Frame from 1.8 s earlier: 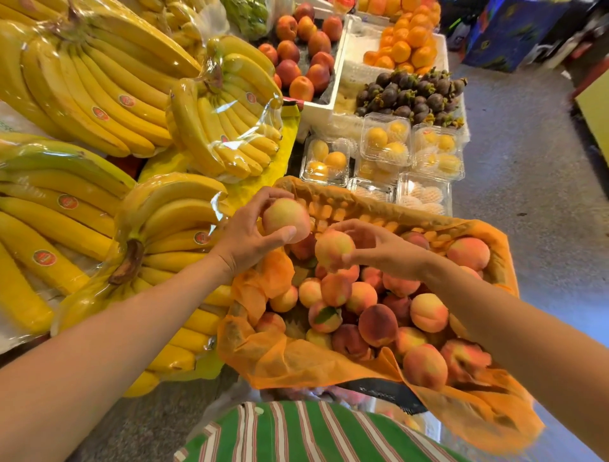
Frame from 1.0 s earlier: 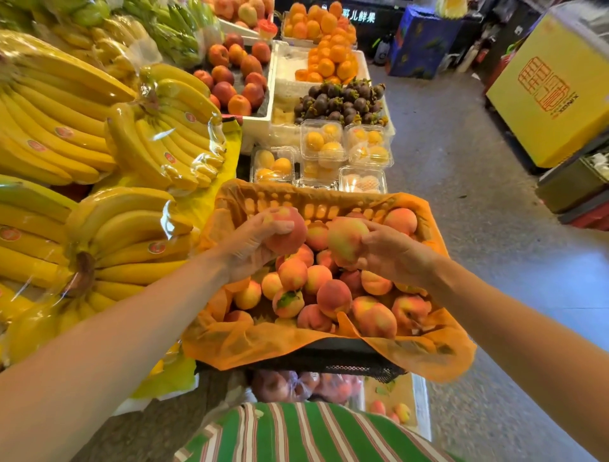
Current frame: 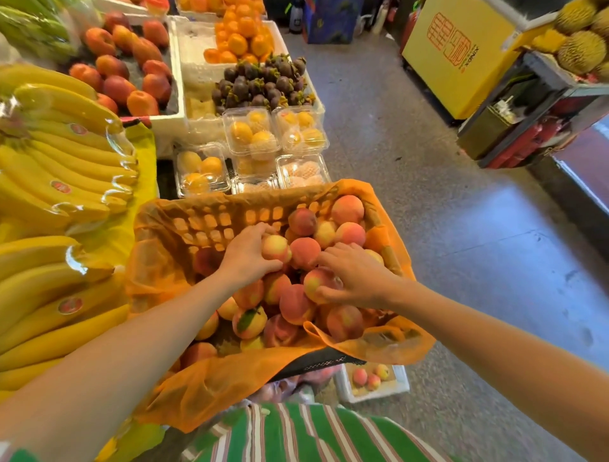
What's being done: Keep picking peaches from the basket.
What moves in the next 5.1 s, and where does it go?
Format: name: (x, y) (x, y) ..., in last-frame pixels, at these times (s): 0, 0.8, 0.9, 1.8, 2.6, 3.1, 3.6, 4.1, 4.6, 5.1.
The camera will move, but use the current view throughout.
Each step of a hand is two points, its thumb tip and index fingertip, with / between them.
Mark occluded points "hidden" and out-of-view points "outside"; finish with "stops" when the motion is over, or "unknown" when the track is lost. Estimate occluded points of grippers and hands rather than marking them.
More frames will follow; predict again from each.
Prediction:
yellow and red peach: (319, 284) (324, 292) (324, 292) (324, 292) (324, 292) (324, 292) (324, 292) (320, 284) (302, 294) (292, 290)
red and yellow peach: hidden hidden hidden hidden (207, 285) (221, 264) (258, 270) (266, 290) (246, 328) (196, 357)
left hand: (285, 261)/(275, 231) (207, 306)/(206, 299) (187, 336)/(176, 331) (163, 331)/(163, 323) (193, 312)/(188, 270) (236, 283)/(229, 236) (277, 275)/(263, 255) (281, 300)/(270, 271) (255, 337)/(246, 313) (239, 299)/(243, 290)
right hand: (314, 288)/(313, 267) (239, 293)/(233, 281) (221, 303)/(214, 292) (204, 325)/(213, 306) (216, 293)/(200, 270) (227, 269)/(227, 253) (298, 269)/(288, 249) (321, 300)/(307, 271) (302, 308)/(288, 278) (292, 305)/(277, 276)

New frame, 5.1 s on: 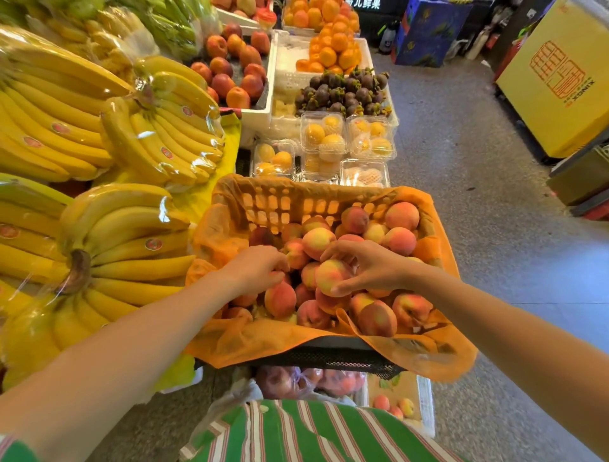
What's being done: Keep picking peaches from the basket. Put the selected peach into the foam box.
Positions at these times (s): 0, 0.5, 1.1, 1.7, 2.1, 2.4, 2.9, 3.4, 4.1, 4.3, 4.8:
yellow and red peach: (333, 277) (262, 293) (263, 306) (263, 306) (263, 306) (263, 306) (263, 306) (263, 306) (263, 306) (263, 306) hidden
dark red peach: (261, 237) (261, 237) (261, 237) (260, 243) (263, 241) (257, 239) (260, 232) (318, 243) (407, 299) (476, 359) outside
left hand: (284, 273)/(289, 268) (225, 269)/(220, 269) (222, 265)/(221, 262) (223, 264)/(224, 262) (223, 263)/(225, 262) (224, 263)/(226, 262) (255, 252)/(249, 216) (317, 244)/(317, 220) (378, 266)/(381, 289) (472, 398)/(474, 341) outside
right hand: (330, 288)/(322, 259) (258, 303)/(251, 276) (263, 249)/(260, 232) (271, 253)/(264, 230) (272, 250)/(264, 226) (256, 249)/(262, 225) (258, 224)/(260, 229) (328, 255)/(320, 225) (425, 308)/(392, 290) (508, 374)/(458, 327) outside

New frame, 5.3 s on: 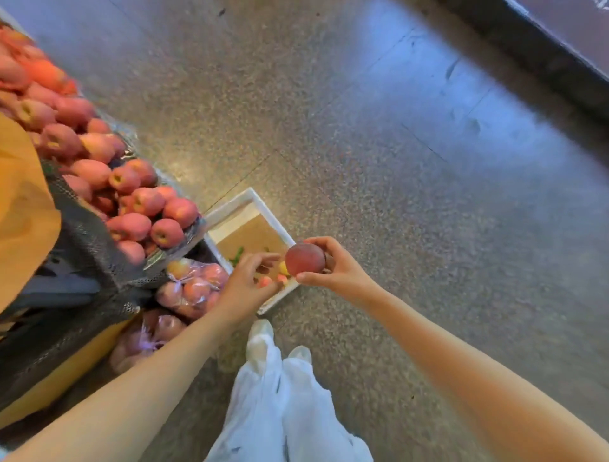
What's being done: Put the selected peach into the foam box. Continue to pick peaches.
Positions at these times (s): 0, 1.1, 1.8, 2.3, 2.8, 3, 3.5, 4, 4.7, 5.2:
dark red peach: (304, 259) (271, 262) stops
left hand: (288, 279)/(283, 256) (252, 289)/(250, 278) (260, 275)/(266, 272) (16, 308)/(34, 273) outside outside outside outside outside outside
right hand: (297, 280)/(305, 246) (269, 268)/(271, 253) (277, 261)/(273, 259) (45, 239)/(19, 247) outside outside outside outside outside outside

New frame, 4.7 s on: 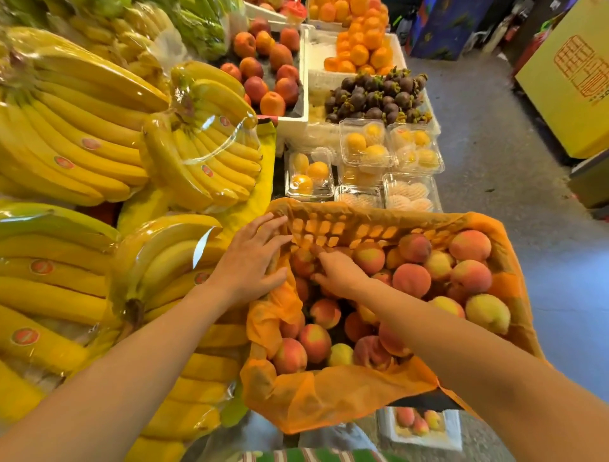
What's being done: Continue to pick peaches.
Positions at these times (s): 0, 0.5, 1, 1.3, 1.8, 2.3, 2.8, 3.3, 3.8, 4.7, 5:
pink-red peach: (411, 280) (411, 280) (416, 279) (406, 281) (321, 288) (317, 293) (313, 285) stops
pink peach: (471, 276) (466, 276) (461, 276) (459, 269) (354, 316) (343, 333) stops
dusky red peach: (414, 248) (414, 248) (414, 248) (414, 248) (414, 248) (414, 248) (414, 248) (414, 248) (414, 254) (408, 259) (351, 257)
yellow-green peach: (487, 313) (487, 313) (487, 313) (487, 313) (487, 313) (487, 313) (487, 313) (487, 313) (486, 311) (460, 289) (386, 291)
left hand: (290, 269)/(291, 237) (387, 281)/(391, 261) (426, 298)/(412, 264) (413, 298)/(407, 264) (337, 303)/(326, 270) (328, 313)/(329, 271) (289, 285)/(290, 267) (317, 268)/(313, 257) (410, 270)/(431, 241) (415, 272)/(425, 249) (365, 269)/(364, 253)
right hand: (313, 273)/(316, 252) (444, 268)/(440, 253) (452, 290)/(463, 252) (448, 283)/(462, 252) (355, 330)/(346, 297) (339, 297)/(330, 284) (309, 296)/(311, 265) (340, 275)/(338, 262) (474, 318)/(470, 292) (456, 300)/(453, 267) (383, 293)/(379, 275)

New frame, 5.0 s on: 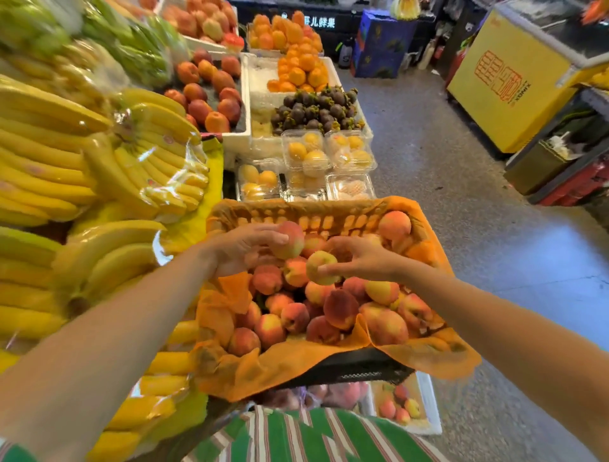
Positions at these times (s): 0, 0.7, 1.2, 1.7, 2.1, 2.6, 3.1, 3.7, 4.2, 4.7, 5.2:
dusky red peach: (286, 239) (249, 250) (261, 250) (246, 260) (246, 260) (246, 260) (246, 260) (246, 260) (246, 260) (246, 260) hidden
yellow-green peach: (323, 268) (262, 302) stops
deep red peach: (341, 309) (341, 309) (341, 309) (341, 309) (341, 309) (343, 310) (268, 326) (278, 336) stops
pale yellow peach: (382, 290) (382, 290) (382, 290) (382, 290) (382, 290) (380, 287) (338, 298) (314, 335) stops
orange-pink peach: (387, 328) (387, 328) (387, 328) (387, 328) (387, 328) (387, 328) (387, 328) (387, 328) (387, 328) (382, 319) (280, 266)
mottled red peach: (415, 311) (415, 311) (415, 311) (415, 311) (415, 311) hidden hidden hidden (416, 312) (411, 310) (326, 282)
left hand: (293, 245)/(299, 236) (256, 256)/(257, 235) (238, 267)/(240, 248) (234, 258)/(239, 243) (317, 264)/(318, 252) (343, 326)/(354, 296) (266, 336)/(288, 308) (294, 302)/(296, 294) (378, 316)/(377, 299) (382, 336)/(387, 306) (279, 281)/(284, 253)
right hand: (318, 268)/(317, 256) (269, 251)/(266, 254) (254, 257)/(263, 236) (256, 257)/(260, 248) (345, 264)/(343, 258) (372, 299)/(372, 268) (340, 306)/(333, 282) (322, 312)/(314, 298) (424, 331)/(402, 300) (414, 326)/(394, 294) (329, 293)/(321, 263)

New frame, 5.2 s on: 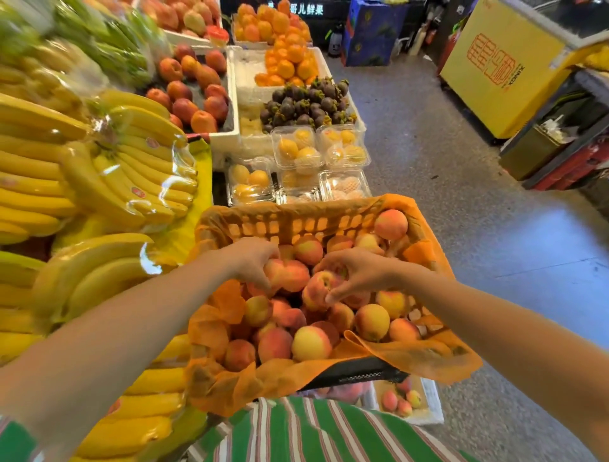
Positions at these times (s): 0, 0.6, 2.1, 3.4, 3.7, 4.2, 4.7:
mottled red peach: (322, 289) (285, 297) (285, 298) (285, 298) (285, 298) (285, 298) (290, 302)
yellow and red peach: (371, 245) (371, 245) (349, 256) (236, 270) hidden hidden hidden
large pink peach: (390, 225) (390, 225) (383, 230) (296, 258) (256, 275) (263, 282) hidden
left hand: (273, 289)/(277, 259) (266, 257)/(275, 247) (356, 271)/(354, 247) (255, 240)/(255, 232) (224, 270)/(227, 241) (239, 254)/(241, 238) (291, 315)/(306, 288)
right hand: (325, 300)/(316, 268) (290, 305)/(288, 282) (382, 243)/(383, 218) (291, 266)/(295, 239) (251, 288)/(249, 256) (269, 277)/(261, 257) (351, 336)/(339, 302)

